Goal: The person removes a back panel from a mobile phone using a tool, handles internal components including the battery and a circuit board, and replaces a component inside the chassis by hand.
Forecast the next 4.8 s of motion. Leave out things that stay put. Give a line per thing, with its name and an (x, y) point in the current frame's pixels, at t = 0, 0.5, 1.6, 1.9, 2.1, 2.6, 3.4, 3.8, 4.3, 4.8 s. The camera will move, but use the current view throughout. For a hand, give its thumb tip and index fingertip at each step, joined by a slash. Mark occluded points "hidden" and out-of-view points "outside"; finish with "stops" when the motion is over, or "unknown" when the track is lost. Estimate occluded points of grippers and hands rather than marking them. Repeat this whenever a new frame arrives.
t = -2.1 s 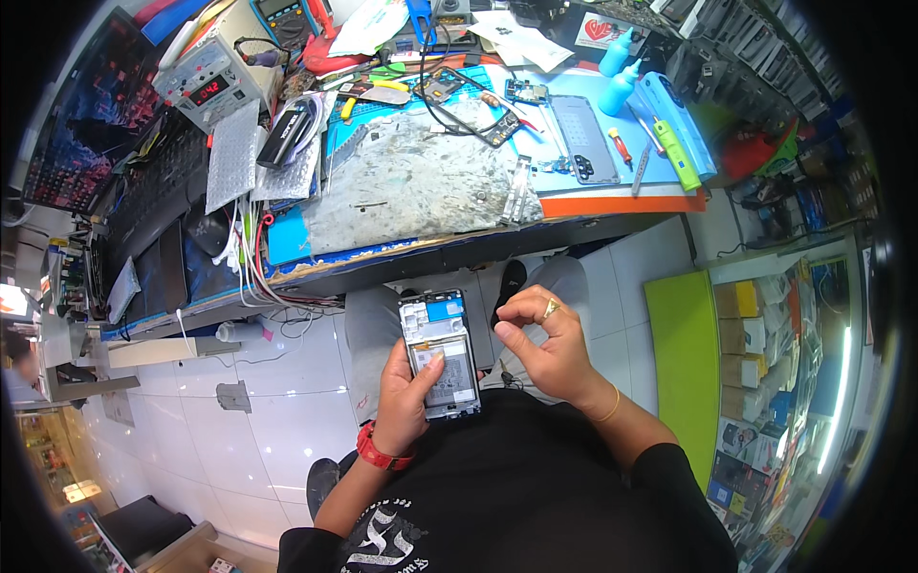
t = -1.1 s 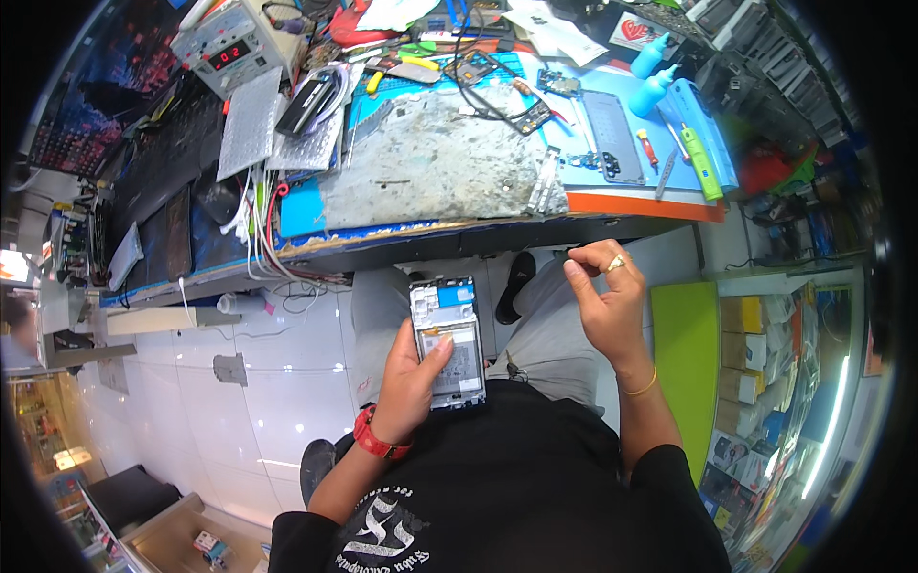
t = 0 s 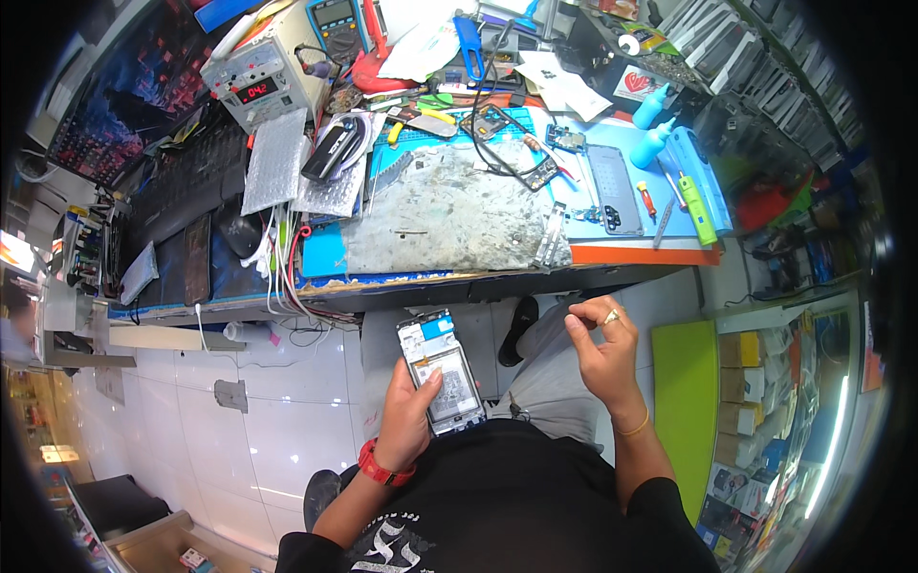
open phone chassis with battery: (440, 372) (437, 377) (446, 383) (455, 385) (457, 389) (459, 392) (473, 400) (474, 402) (476, 408) (477, 410)
small blue protective film: (436, 328) (437, 335) (452, 339) (462, 339) (464, 344) (470, 348) (487, 359) stops
phone circuit board: (565, 139) (565, 139) (585, 120) (596, 118) (577, 130) (575, 143) stops
left hand: (439, 373)/(441, 351) (437, 377)/(438, 355) (447, 384)/(446, 355) (453, 385)/(455, 357) (455, 390)/(457, 362) (460, 393)/(462, 364) (472, 402)/(476, 371) (473, 403)/(478, 374) (473, 403)/(481, 377) (475, 403)/(482, 381)
right hand: (573, 321)/(576, 315) (573, 295)/(579, 288) (592, 140)/(602, 113) (601, 140)/(612, 114) (587, 149)/(596, 125) (544, 283)/(545, 257) (514, 358)/(508, 341) (514, 359)/(508, 342) (513, 361)/(506, 352) (512, 363)/(505, 358)

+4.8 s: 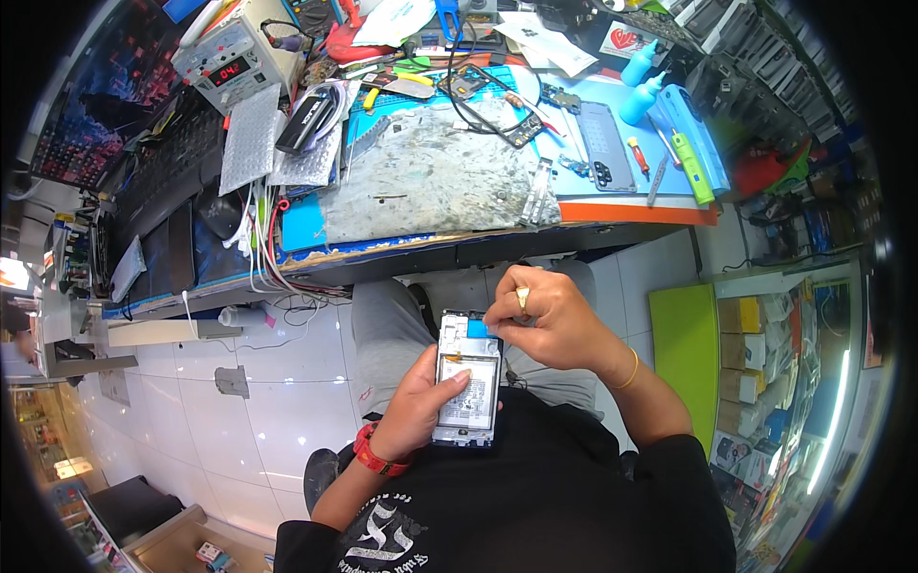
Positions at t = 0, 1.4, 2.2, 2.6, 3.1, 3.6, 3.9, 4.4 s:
open phone chassis with battery: (469, 378) (443, 365) (427, 360) (420, 364) (416, 365) (432, 360) (434, 348) (434, 316)
small blue protective film: (478, 329) (461, 233) (465, 200) stops
left hand: (466, 372)/(472, 348) (441, 363)/(446, 334) (423, 360)/(427, 331) (419, 365)/(421, 334) (413, 367)/(415, 336) (430, 361)/(435, 335) (433, 352)/(435, 324) (433, 317)/(436, 295)
right hand: (502, 327)/(494, 323) (489, 239)/(488, 235) (435, 136)/(439, 133) (426, 112)/(425, 106) (407, 136)/(407, 131) (483, 276)/(477, 270) (493, 281)/(486, 270) (492, 258)/(487, 247)

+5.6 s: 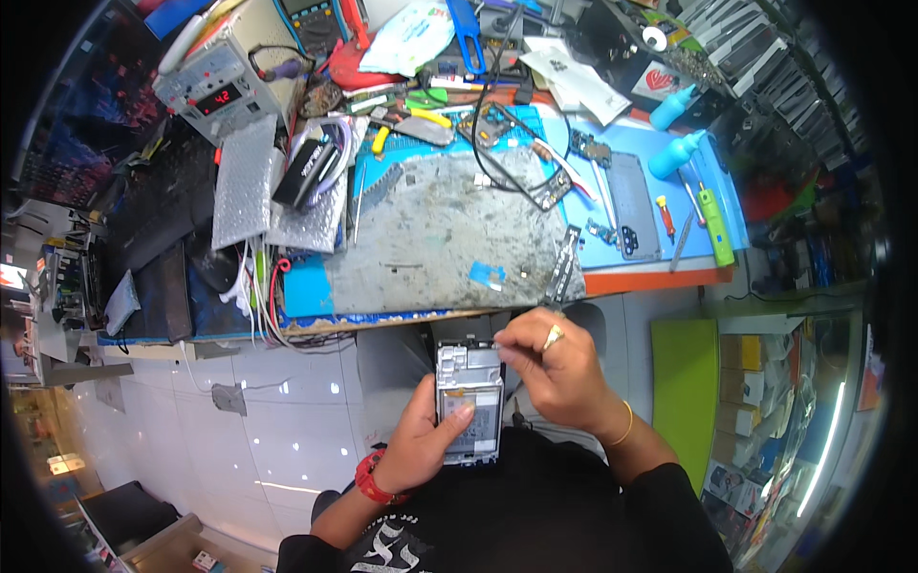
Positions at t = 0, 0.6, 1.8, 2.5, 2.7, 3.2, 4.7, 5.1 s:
open phone chassis with battery: (469, 403) hidden (452, 410) (444, 409) (442, 409) (445, 411) (444, 422) (435, 421)
black phone midframe panel: (518, 158) (518, 158) (518, 158) (519, 153) (514, 153) (567, 167) (572, 137) (565, 124)
right hand: (508, 352)/(508, 344) (497, 355)/(499, 348) (554, 177)/(562, 161) (573, 134)/(581, 129) (553, 141)/(566, 138) (622, 150)/(623, 149) (585, 154)/(568, 156) (562, 142)/(548, 146)

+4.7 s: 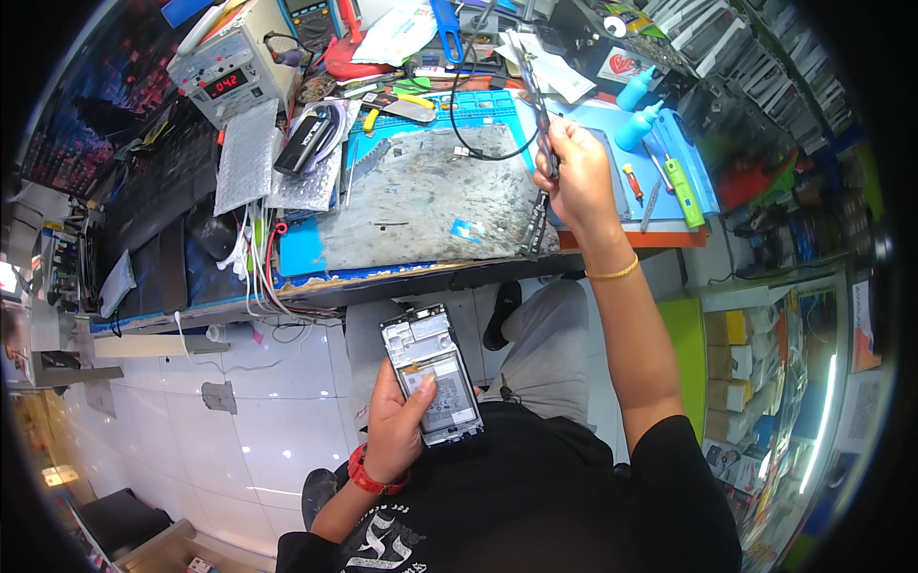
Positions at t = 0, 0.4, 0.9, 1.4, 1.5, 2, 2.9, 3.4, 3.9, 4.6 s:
open phone chassis with battery: (432, 375) (423, 375) (423, 372) (423, 372) (422, 372) (414, 369) (404, 350) (398, 300) (409, 221) (414, 209)
black phone midframe panel: (536, 106) (536, 99) (533, 99) (528, 98) (524, 99) (525, 130) (418, 284) (410, 229) (422, 152) (422, 144)
left hand: (430, 378)/(428, 349) (422, 378)/(421, 347) (422, 375)/(421, 345) (422, 376)/(421, 345) (422, 376)/(421, 345) (414, 373)/(411, 337) (401, 359)/(399, 315) (397, 304)/(396, 269) (408, 218)/(409, 188) (415, 207)/(413, 178)
right hand: (552, 125)/(537, 128) (533, 119)/(520, 124) (533, 119)/(520, 126) (534, 119)/(521, 126) (534, 117)/(522, 125) (573, 135)/(561, 138) (490, 316)/(476, 311) (494, 262)/(478, 260) (496, 192)/(484, 188) (494, 185)/(484, 186)

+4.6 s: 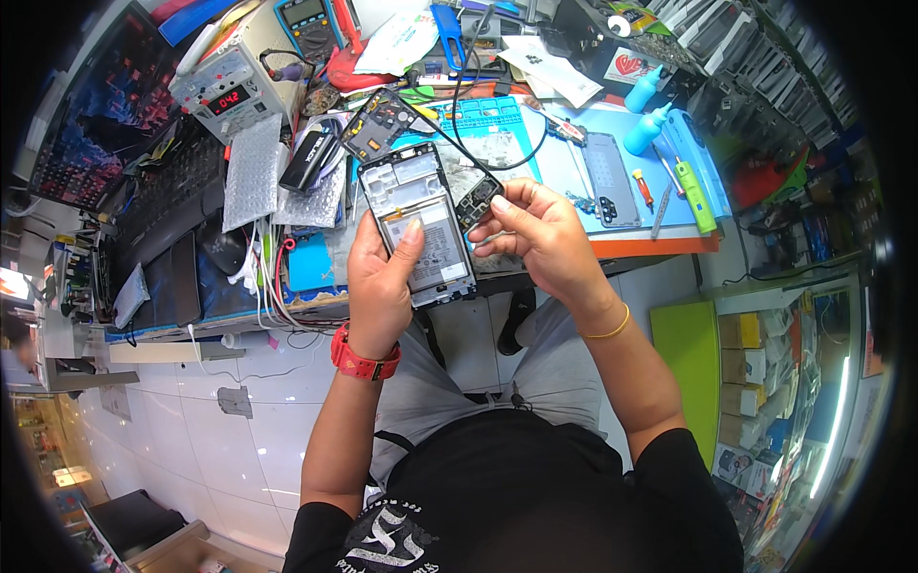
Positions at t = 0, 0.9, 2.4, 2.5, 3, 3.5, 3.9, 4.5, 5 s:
open phone chassis with battery: (417, 225) (412, 253) (429, 261) (431, 266) (408, 283) (414, 291) (415, 294) stops
black phone midframe panel: (423, 159) (420, 192) (411, 239) stops
metal tweezers: (660, 213) (660, 213) (660, 213) (660, 213) (670, 198) (671, 189) (519, 266) (487, 274) (489, 271)
left hand: (418, 223)/(416, 193) (407, 257)/(408, 216) (428, 269)/(425, 231) (427, 273)/(423, 237) (404, 289)/(402, 257) (413, 298)/(411, 265) (416, 303)/(414, 268) stops
right hand: (497, 198)/(487, 198) (485, 242)/(483, 226) (511, 224)/(520, 185) (502, 228)/(512, 187) (669, 206)/(674, 203) (673, 200)/(675, 196) (562, 271)/(545, 251) (529, 295)/(507, 275) (521, 282)/(509, 272)

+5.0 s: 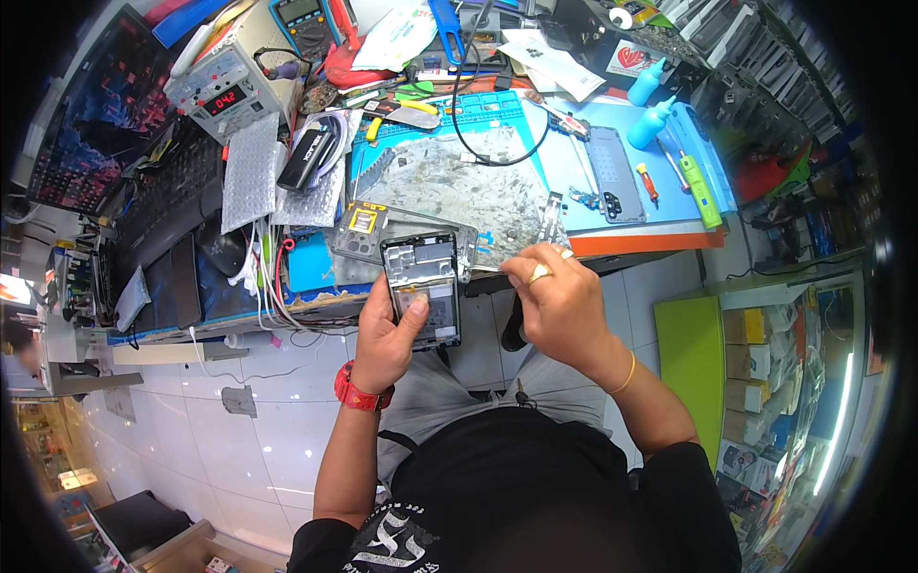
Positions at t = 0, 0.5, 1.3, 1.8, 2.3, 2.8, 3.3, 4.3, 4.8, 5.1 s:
open phone chassis with battery: (423, 292) (425, 292) (411, 293) (413, 285) (403, 293) (431, 345) (441, 361) (433, 368) (447, 357) (472, 359)
black phone midframe panel: (404, 241) (404, 241) (404, 241) (404, 241) (434, 208) (539, 125) (522, 127) (519, 122) (585, 186) (570, 276)
metal tweezers: (492, 269) (494, 178) (662, 180) (663, 192) (663, 192) (663, 192) (663, 192) hidden hidden hidden
left hand: (424, 299)/(422, 266) (428, 300)/(423, 262) (408, 291)/(407, 258) (409, 280)/(410, 248) (400, 291)/(398, 259) (431, 344)/(431, 309) (442, 362)/(442, 328) (434, 369)/(432, 336) (447, 365)/(445, 333) (476, 371)/(471, 331)
right hand: (524, 281)/(512, 270) (521, 193)/(511, 180) (671, 193)/(671, 184) (481, 286)/(483, 262) (478, 263)/(485, 258) (568, 158)/(572, 158) (549, 172)/(552, 167) (544, 146)/(551, 110) (638, 209)/(581, 185) (644, 292)/(563, 276)

